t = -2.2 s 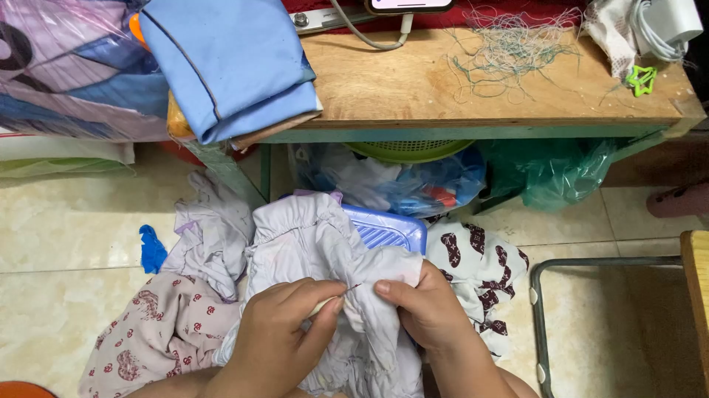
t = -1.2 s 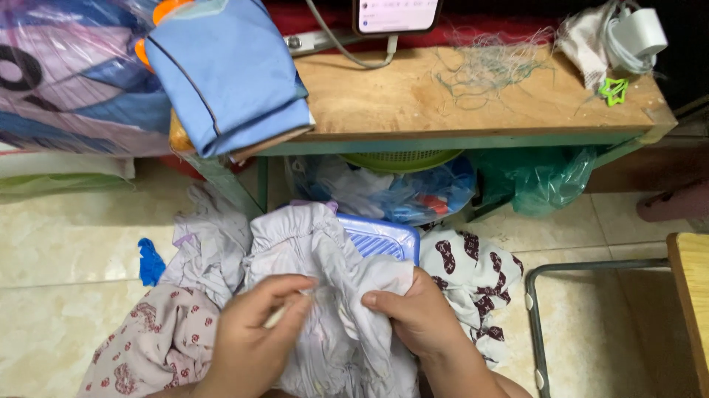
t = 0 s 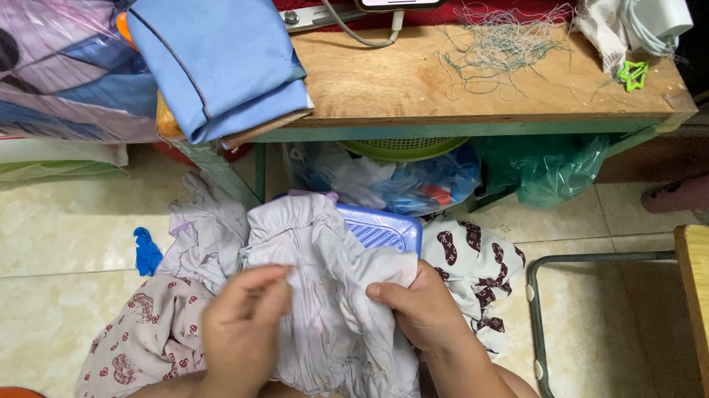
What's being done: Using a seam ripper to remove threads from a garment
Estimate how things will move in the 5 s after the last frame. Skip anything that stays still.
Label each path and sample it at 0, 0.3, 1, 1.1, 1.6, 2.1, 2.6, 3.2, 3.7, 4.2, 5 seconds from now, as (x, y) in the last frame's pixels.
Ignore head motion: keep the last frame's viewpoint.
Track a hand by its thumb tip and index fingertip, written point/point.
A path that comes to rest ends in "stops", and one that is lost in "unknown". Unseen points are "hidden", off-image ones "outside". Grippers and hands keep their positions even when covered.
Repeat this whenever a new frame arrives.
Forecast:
white-handled seam ripper: (309, 310) (317, 312) (318, 306) (318, 306) (265, 268) (311, 308) (323, 309) (321, 307) (320, 308) (319, 310) (258, 269)
left hand: (285, 287)/(285, 272) (336, 310)/(342, 298) (338, 303)/(346, 292) (338, 301)/(346, 291) (272, 275)/(277, 260) (331, 306)/(337, 290) (337, 309)/(346, 294) (337, 306)/(345, 294) (273, 279)/(274, 261) (338, 308)/(346, 296) (265, 277)/(271, 259)

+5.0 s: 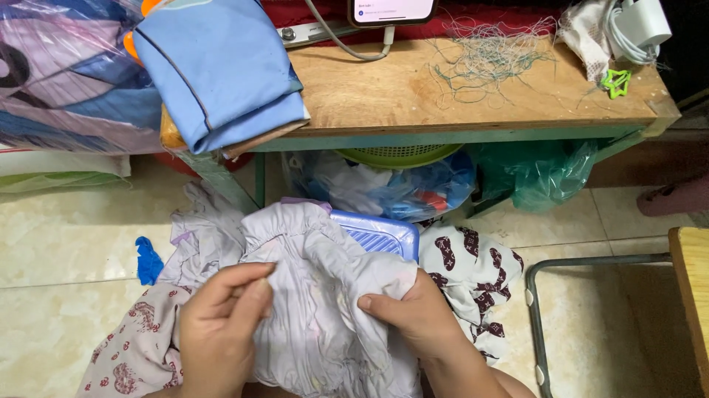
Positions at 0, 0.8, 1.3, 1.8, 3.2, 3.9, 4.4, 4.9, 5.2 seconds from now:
white-handled seam ripper: (259, 277) (319, 321) (323, 320) (295, 317) (300, 323) (314, 327) (319, 323) stops
left hand: (266, 285)/(272, 267) (334, 321)/(341, 306) (336, 319)/(346, 306) (317, 306)/(327, 296) (323, 316)/(333, 305) (331, 326)/(340, 310) (336, 322)/(343, 307) (338, 317)/(347, 305) (282, 287)/(287, 269)

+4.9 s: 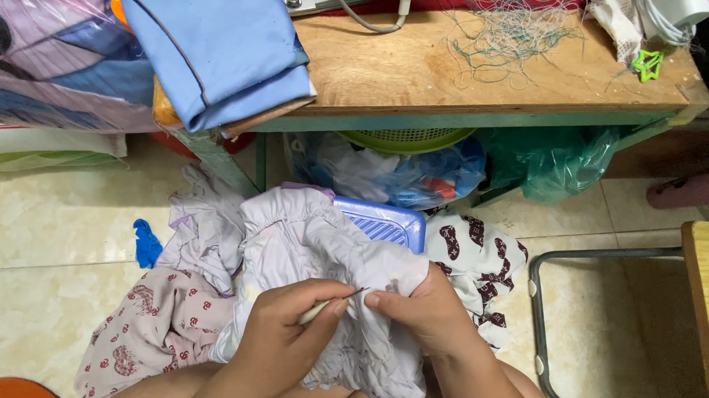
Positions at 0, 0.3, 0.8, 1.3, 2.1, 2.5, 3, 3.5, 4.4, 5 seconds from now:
white-handled seam ripper: (323, 306) (323, 307) (321, 309) (323, 308) (322, 309) (323, 307) (265, 254) (321, 310) (291, 289) (324, 313)
left hand: (343, 303)/(353, 291) (285, 272)/(290, 253) (339, 307)/(349, 295) (340, 305)/(352, 295) (340, 307)/(350, 295) (342, 304)/(353, 294) (277, 257)/(284, 240) (339, 310)/(350, 296) (311, 283)/(318, 266) (340, 312)/(351, 299)

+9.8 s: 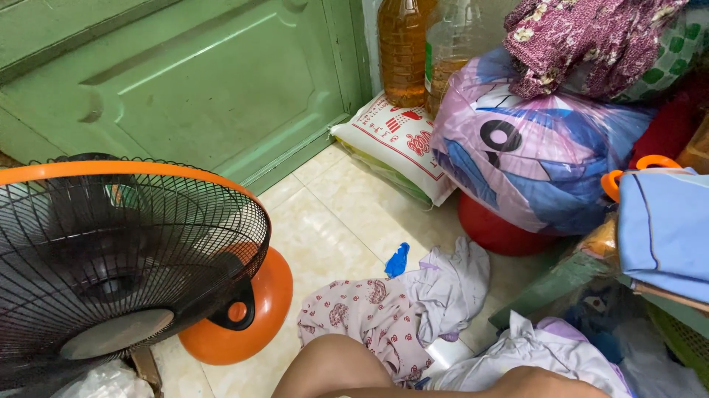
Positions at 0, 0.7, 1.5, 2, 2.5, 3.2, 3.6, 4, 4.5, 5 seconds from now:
white-handled seam ripper: hidden outside outside outside (541, 376) outside stops

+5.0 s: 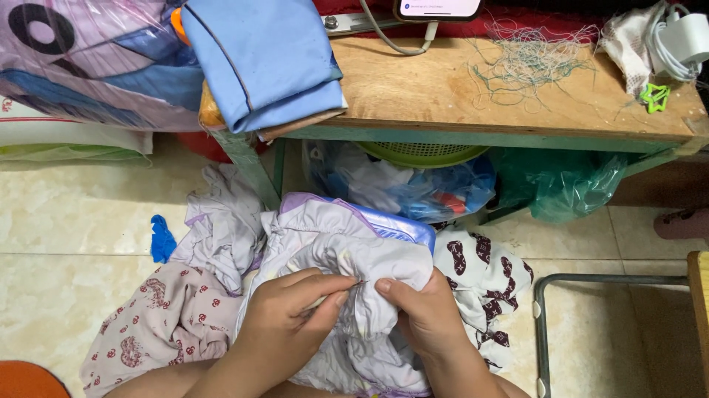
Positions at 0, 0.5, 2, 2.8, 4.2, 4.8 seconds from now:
white-handled seam ripper: (326, 297) (328, 299) (322, 302) (281, 265) (316, 304) (319, 300)
left hand: (340, 295)/(354, 283) (345, 295)/(358, 283) (340, 299)/(354, 285) (277, 273)/(282, 252) (336, 302)/(350, 288) (335, 299)/(350, 284)
right hand: (379, 282)/(379, 258) (375, 283)/(375, 260) (378, 284)/(375, 255) (371, 288)/(366, 265) (372, 293)/(371, 262) (372, 290)/(373, 257)

